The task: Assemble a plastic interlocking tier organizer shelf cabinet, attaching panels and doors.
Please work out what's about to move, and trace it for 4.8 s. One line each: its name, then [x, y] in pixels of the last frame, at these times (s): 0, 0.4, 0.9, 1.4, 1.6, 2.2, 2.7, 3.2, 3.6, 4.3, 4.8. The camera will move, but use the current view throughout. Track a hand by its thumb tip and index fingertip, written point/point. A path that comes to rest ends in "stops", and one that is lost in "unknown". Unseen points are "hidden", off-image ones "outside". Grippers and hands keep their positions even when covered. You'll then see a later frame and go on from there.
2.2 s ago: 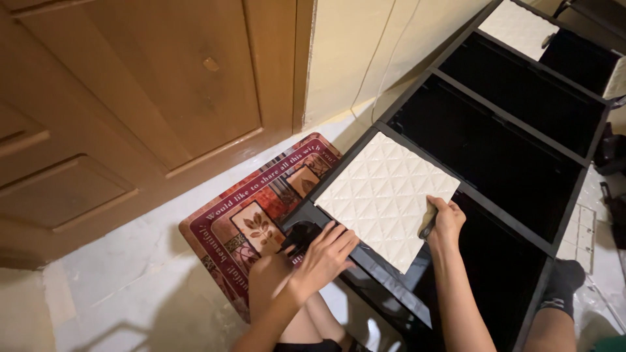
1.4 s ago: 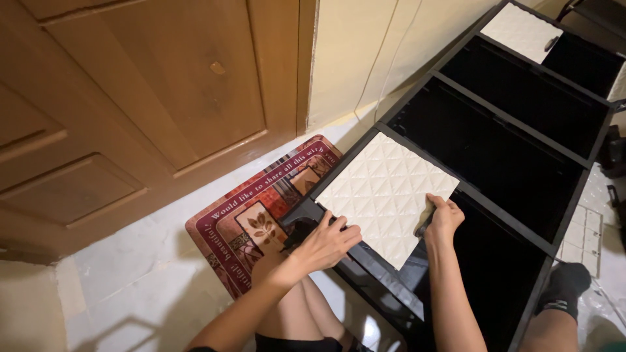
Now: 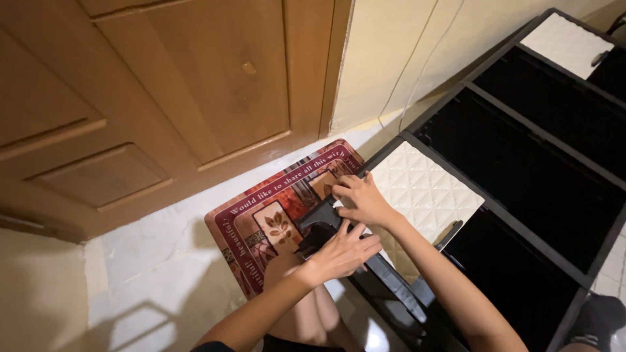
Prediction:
left hand: [361, 260]/[374, 246] [362, 257]/[374, 247] [361, 265]/[370, 244] [340, 229]/[336, 185] [337, 226]/[335, 186] [336, 226]/[335, 189] [353, 227]/[335, 184] [352, 230]/[346, 222] [335, 212]/[320, 192] [348, 231]/[337, 193] [345, 221]/[335, 192]
right hand: [341, 213]/[340, 199] [341, 213]/[346, 206] [453, 229]/[473, 229] [416, 243]/[417, 229] [417, 242]/[418, 227] [419, 239]/[418, 227] [418, 236]/[418, 223] [415, 234]/[412, 222] [425, 232]/[391, 228] [399, 231]/[377, 229] [390, 241]/[377, 233]

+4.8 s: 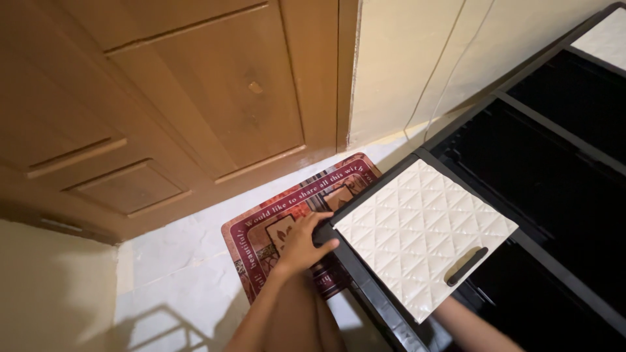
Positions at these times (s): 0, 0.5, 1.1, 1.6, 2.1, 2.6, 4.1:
white quilted door panel with black handle: [424, 238] [430, 235] [430, 240] [426, 234] [435, 233] [439, 234] [488, 224]
left hand: [339, 244]/[330, 214] [341, 244]/[326, 214] [354, 247]/[332, 218] [352, 244]/[330, 219] [354, 245]/[331, 221] [356, 245]/[333, 220] [431, 272]/[434, 259]
right hand: [398, 264]/[385, 255] [434, 275]/[428, 267] [418, 295]/[416, 273] [408, 298]/[410, 271] [417, 302]/[415, 266] [418, 304]/[416, 269] outside

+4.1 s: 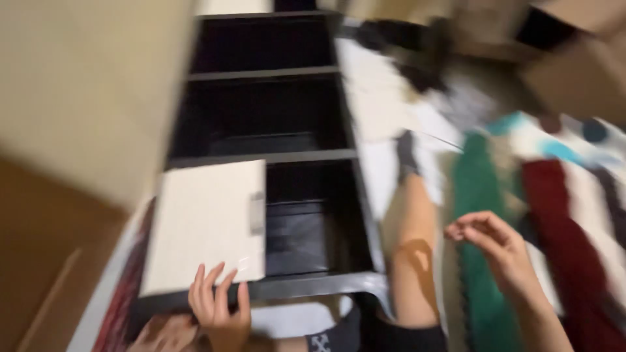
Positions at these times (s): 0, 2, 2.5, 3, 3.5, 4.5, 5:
white quilted door panel with black handle: hidden hidden [481, 131] [473, 164] [464, 77] [335, 70] [322, 41]
left hand: [241, 284]/[232, 274] [296, 283]/[283, 288] [320, 244]/[315, 220] [446, 179]/[462, 170] [412, 61]/[405, 47] [310, 12]/[299, 30] outside/[287, 3]

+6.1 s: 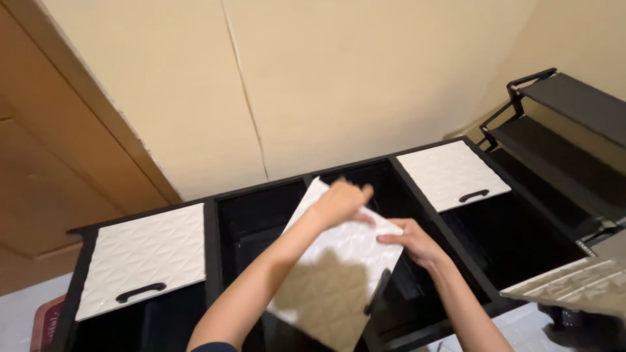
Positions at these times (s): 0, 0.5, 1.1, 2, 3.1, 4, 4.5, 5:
white quilted door panel with black handle: [335, 262] [345, 209] [359, 198] [360, 207] [370, 255] stops
black plastic tiered cabinet: [318, 274] [318, 274] [318, 274] [318, 274] [318, 274] [318, 274] [328, 242] [322, 244]
left hand: [368, 226]/[357, 199] [306, 184]/[297, 185] [311, 177]/[301, 173] [311, 182]/[302, 181] [338, 229]/[325, 224] [341, 216]/[332, 217] [338, 221]/[328, 221] [334, 220]/[323, 220]
right hand: [379, 243]/[372, 234] [387, 207]/[383, 207] [394, 204]/[387, 201] [397, 207]/[391, 204] [394, 258]/[397, 256] [392, 169]/[409, 142] [391, 169]/[411, 143] [396, 174]/[405, 153]

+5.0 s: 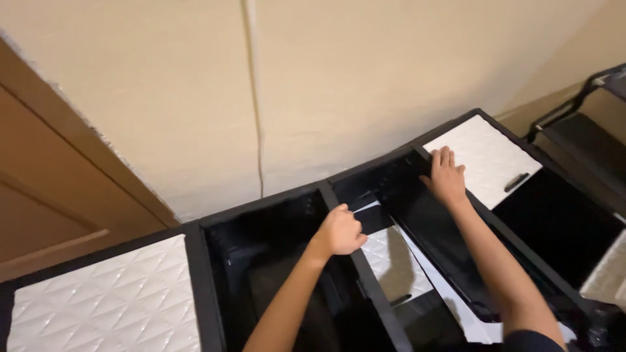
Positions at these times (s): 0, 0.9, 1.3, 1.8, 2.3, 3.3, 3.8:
white quilted door panel with black handle: [393, 266] [376, 261] [381, 232] [385, 228] [372, 217] stops
black plastic tiered cabinet: [367, 279] [365, 296] stops
left hand: [364, 237]/[349, 237] [349, 232]/[336, 234] [352, 231]/[342, 230] [356, 233]/[359, 204] [350, 219]/[321, 191] [335, 216]/[313, 191] [333, 214]/[310, 193]
right hand: [423, 176]/[435, 153] [391, 252]/[403, 250] [408, 215]/[410, 216] [418, 203]/[413, 205] [408, 199]/[401, 199] [408, 193]/[406, 196] [408, 194]/[407, 197]

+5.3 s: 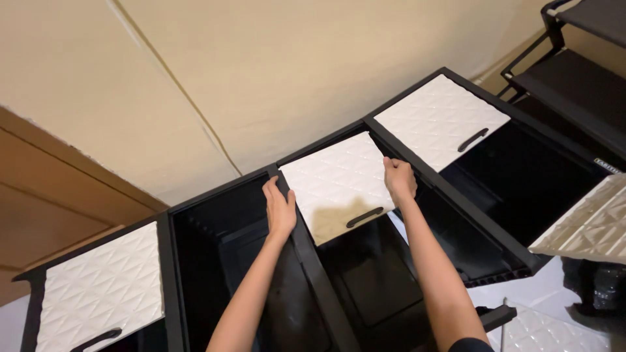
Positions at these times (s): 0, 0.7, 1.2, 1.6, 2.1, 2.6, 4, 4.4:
left hand: [291, 190]/[274, 176] [291, 191]/[272, 174] [289, 192]/[273, 173] [289, 193]/[277, 176] [286, 193]/[272, 181] [286, 194]/[273, 185] [288, 183]/[264, 174] [366, 229]/[352, 185]

